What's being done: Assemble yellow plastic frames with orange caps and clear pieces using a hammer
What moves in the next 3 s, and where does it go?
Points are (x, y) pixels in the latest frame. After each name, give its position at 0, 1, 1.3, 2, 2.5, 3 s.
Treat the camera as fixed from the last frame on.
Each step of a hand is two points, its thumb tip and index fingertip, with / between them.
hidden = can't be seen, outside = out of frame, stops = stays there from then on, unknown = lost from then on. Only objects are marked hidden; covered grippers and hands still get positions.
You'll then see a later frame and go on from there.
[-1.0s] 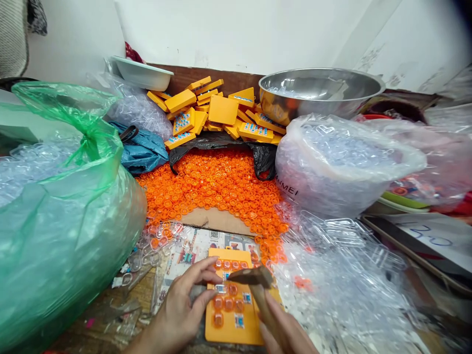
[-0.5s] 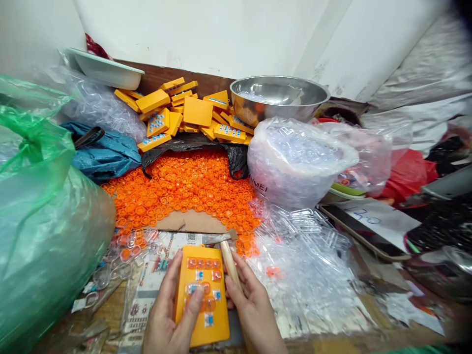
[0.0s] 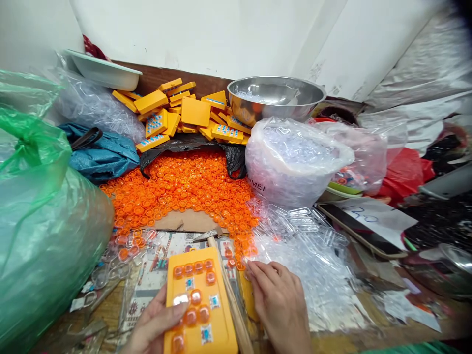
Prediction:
yellow plastic frame with orange caps: (205, 299) (216, 313) (209, 308) (207, 298) (205, 283) (203, 284)
clear plastic strip: hidden (217, 309) (208, 289) (197, 273) (198, 269) (198, 278)
clear plastic strip: hidden hidden hidden hidden (244, 271) (211, 319)
right hand: (257, 275)/(247, 261) (225, 302)/(243, 263) (243, 271)/(248, 245) (270, 254)/(257, 243) (255, 271)/(251, 266) (229, 307)/(232, 280)

